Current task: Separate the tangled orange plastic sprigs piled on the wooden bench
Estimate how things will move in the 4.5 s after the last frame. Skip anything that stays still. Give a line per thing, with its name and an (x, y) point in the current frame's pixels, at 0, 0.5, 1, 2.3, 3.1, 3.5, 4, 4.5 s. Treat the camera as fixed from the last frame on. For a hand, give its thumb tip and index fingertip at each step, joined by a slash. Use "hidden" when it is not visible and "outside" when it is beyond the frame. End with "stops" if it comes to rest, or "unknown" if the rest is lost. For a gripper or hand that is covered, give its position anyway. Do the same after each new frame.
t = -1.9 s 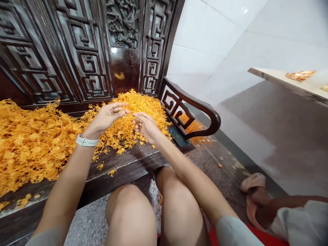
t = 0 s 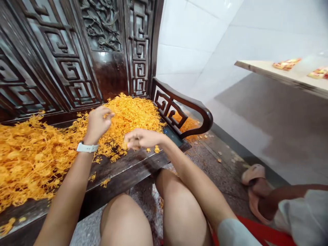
orange plastic sprig with long thin stem: (106, 115) (79, 103) (100, 102) (85, 106) (99, 106) (114, 113) (113, 116) (73, 110)
left hand: (112, 114)/(113, 116) (93, 104)/(92, 110) (111, 106)/(107, 114) (96, 110)/(93, 108) (110, 107)/(106, 107) (121, 123)/(120, 115) (116, 119)/(118, 119) (86, 107)/(90, 106)
right hand: (125, 148)/(130, 150) (122, 114)/(121, 114) (113, 136)/(110, 142) (105, 201)/(102, 185) (112, 123)/(117, 124) (120, 126)/(130, 118) (116, 132)/(117, 130) (95, 142)/(97, 136)

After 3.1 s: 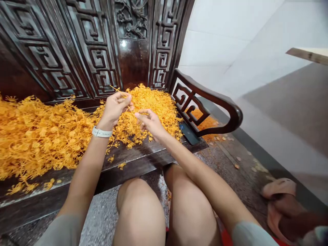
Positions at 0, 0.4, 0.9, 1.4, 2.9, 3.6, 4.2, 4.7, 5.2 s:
orange plastic sprig with long thin stem: (124, 96) (137, 104) (135, 107) (100, 98) (125, 96) (130, 102) (134, 108) (105, 93) (122, 104)
left hand: (134, 97)/(130, 97) (143, 115)/(143, 106) (137, 110)/(138, 110) (111, 96)/(114, 96) (134, 94)/(135, 95) (145, 106)/(139, 106) (144, 104)/(136, 108) (124, 96)/(120, 100) (142, 112)/(135, 111)
right hand: (134, 113)/(139, 115) (141, 117)/(150, 111) (138, 123)/(139, 121) (121, 128)/(123, 123) (139, 108)/(139, 107) (146, 106)/(149, 108) (138, 110)/(143, 112) (146, 94)/(141, 100) (136, 109)/(144, 115)

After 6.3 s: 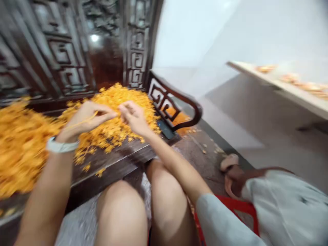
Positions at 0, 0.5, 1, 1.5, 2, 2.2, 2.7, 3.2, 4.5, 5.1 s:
orange plastic sprig with long thin stem: (92, 118) (62, 129) (106, 72) (110, 102) (127, 104) (114, 104) (80, 101) (104, 117) (75, 96) (91, 99)
left hand: (118, 118)/(116, 122) (82, 116)/(80, 117) (128, 48)/(123, 60) (138, 98)/(111, 101) (135, 105)/(131, 107) (126, 105)/(124, 108) (98, 96)/(97, 98) (118, 120)/(113, 118) (92, 83)/(100, 92) (103, 86)/(110, 93)
right hand: (114, 108)/(118, 111) (152, 95)/(134, 100) (129, 101)/(128, 97) (160, 90)/(160, 98) (133, 105)/(135, 100) (128, 103)/(131, 104) (122, 102)/(117, 108) (113, 114)/(118, 116) (119, 103)/(124, 108) (112, 109)/(113, 104)

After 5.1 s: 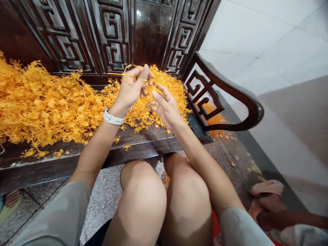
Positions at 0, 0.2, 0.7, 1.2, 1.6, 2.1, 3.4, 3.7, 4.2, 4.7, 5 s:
orange plastic sprig with long thin stem: (134, 76) (135, 78) (142, 84) (133, 75) (144, 84) (152, 96) (151, 98) (96, 62) (121, 73) (127, 53) hidden
left hand: (150, 61)/(153, 72) (152, 65)/(155, 76) (161, 90)/(156, 87) (150, 71)/(144, 79) (162, 79)/(152, 84) (159, 86)/(155, 85) (167, 90)/(158, 95) (110, 51)/(100, 57) (123, 55)/(122, 63) (122, 56)/(118, 50) (106, 47)/(111, 45)
right hand: (153, 90)/(152, 85) (153, 92)/(153, 91) (157, 90)/(158, 87) (154, 88)/(155, 95) (160, 84)/(161, 86) (161, 83)/(162, 86) (161, 91)/(167, 96) (243, 189)/(212, 180) (164, 87)/(158, 94) (179, 83)/(183, 83) (185, 78)/(185, 78)

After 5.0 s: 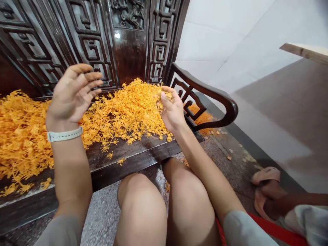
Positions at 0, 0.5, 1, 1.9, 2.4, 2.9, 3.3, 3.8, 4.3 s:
orange plastic sprig with flower heads: (160, 101) (141, 82) (140, 89) (135, 89) (127, 82) (94, 80) (119, 82) (138, 104) (139, 105)
left hand: (84, 72)/(88, 69) (150, 102)/(141, 104) (142, 96)/(135, 98) (143, 97)/(138, 94) (145, 98)/(137, 98) (115, 91)/(107, 83) (129, 96)/(123, 92) (146, 110)/(139, 113) (143, 108)/(137, 115)
right hand: (161, 89)/(162, 88) (159, 88)/(153, 92) (146, 95)/(150, 102) (140, 104)/(146, 101) (140, 104)/(142, 105) (156, 129)/(148, 124) (144, 103)/(143, 98) (140, 110)/(140, 98) (143, 106)/(143, 102)

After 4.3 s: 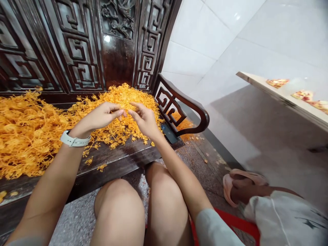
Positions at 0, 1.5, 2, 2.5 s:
orange plastic sprig with flower heads: (125, 109) (115, 98) (125, 106) (101, 91)
left hand: (128, 112)/(122, 119) (119, 100)/(120, 96) (123, 106)/(126, 104) (103, 91)/(104, 96)
right hand: (128, 110)/(128, 106) (120, 108)/(127, 98) (126, 108)/(128, 111) (116, 159)/(116, 164)

